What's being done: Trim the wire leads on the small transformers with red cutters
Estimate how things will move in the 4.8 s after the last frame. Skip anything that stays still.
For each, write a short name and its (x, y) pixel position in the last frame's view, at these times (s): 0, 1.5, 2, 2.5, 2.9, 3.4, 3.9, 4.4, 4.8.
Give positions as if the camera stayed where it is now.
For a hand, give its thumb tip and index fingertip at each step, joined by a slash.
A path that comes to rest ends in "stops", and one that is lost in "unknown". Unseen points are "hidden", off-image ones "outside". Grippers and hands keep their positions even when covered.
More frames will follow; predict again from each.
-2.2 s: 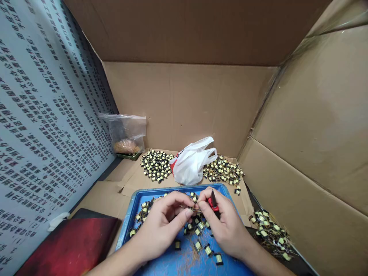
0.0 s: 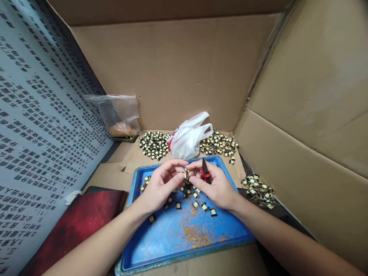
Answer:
small yellow and black transformer: (186, 172) (188, 175) (184, 180) (185, 183) (186, 183) (185, 185) (185, 185) (185, 183) (185, 180)
left hand: (186, 175)/(188, 166) (188, 175)/(185, 174) (187, 182)/(183, 191) (187, 185)/(181, 196) (188, 184)/(181, 196) (189, 186)/(179, 198) (190, 187)/(177, 197) (184, 183)/(185, 194) (185, 181)/(187, 193)
right hand: (189, 177)/(187, 172) (189, 174)/(193, 179) (189, 180)/(191, 185) (189, 186)/(191, 188) (189, 186)/(193, 189) (185, 187)/(193, 188) (184, 189)/(193, 189) (190, 179)/(199, 184) (188, 184)/(188, 182)

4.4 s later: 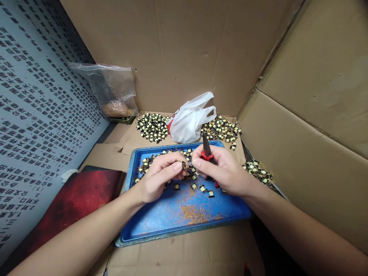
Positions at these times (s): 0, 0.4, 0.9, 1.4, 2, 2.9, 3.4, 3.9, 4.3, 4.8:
red-handled cutters: (208, 155) (212, 160) (209, 157) (205, 161) (204, 160) (208, 161) (207, 162) (209, 161) (209, 162) (230, 135)
left hand: (183, 164)/(183, 175) (184, 163)/(185, 175) (187, 164)/(188, 174) (191, 168)/(183, 179) (191, 172)/(187, 183) (194, 165)/(185, 174) (194, 169)/(185, 176) (194, 167)/(184, 173) (194, 168)/(183, 176) (189, 165)/(189, 178)
right hand: (190, 160)/(199, 166) (188, 165)/(187, 164) (190, 166)/(191, 170) (189, 174)/(196, 175) (190, 175)/(199, 175) (198, 161)/(204, 168) (197, 163)/(206, 169) (196, 160)/(205, 169) (199, 162)/(201, 168) (216, 142)/(210, 141)

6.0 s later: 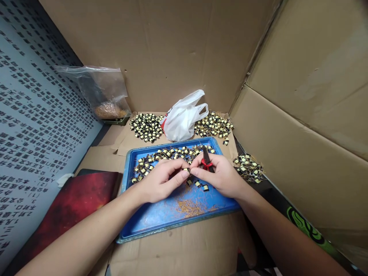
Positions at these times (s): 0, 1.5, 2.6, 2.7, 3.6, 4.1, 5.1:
red-handled cutters: (207, 163) (197, 165) stops
small yellow and black transformer: (187, 171) (179, 154) (178, 155) (179, 155) (178, 155) (181, 155) (184, 158)
left hand: (190, 174)/(186, 181) (178, 157)/(185, 154) (180, 158)/(184, 157) (180, 157)/(185, 157) (180, 157)/(185, 156) (181, 158)/(185, 153) (185, 160)/(187, 155)
right hand: (191, 171)/(192, 172) (194, 170)/(187, 159) (193, 172)/(186, 160) (193, 172)/(186, 160) (193, 172)/(187, 161) (195, 165)/(186, 158) (197, 166)/(189, 159)

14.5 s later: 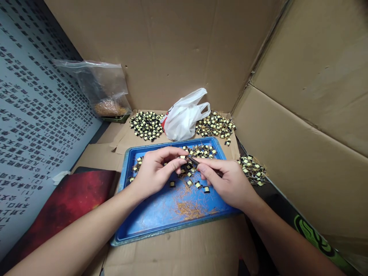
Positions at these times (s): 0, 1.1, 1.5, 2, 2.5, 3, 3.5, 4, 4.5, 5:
red-handled cutters: (198, 164) (200, 166) (201, 159) (199, 162) (199, 164) (199, 163) (212, 166) (211, 175) (214, 175) (213, 177)
small yellow and black transformer: (183, 157) (183, 159) (179, 150) (184, 154) (184, 157) (184, 156) (187, 161) (192, 169) stops
left hand: (187, 161)/(189, 156) (187, 162)/(189, 157) (183, 154)/(183, 146) (187, 161)/(187, 150) (187, 162)/(188, 155) (188, 161)/(188, 154) (189, 163)/(195, 155) (195, 176)/(201, 165) (192, 171)/(202, 162) (192, 175)/(197, 163)
right hand: (200, 167)/(191, 160) (201, 169)/(190, 163) (202, 163)/(195, 154) (199, 165)/(192, 159) (198, 166)/(191, 162) (199, 165)/(193, 162) (197, 171)/(193, 155) (197, 174)/(192, 169) (198, 172)/(197, 171) (198, 174)/(196, 170)

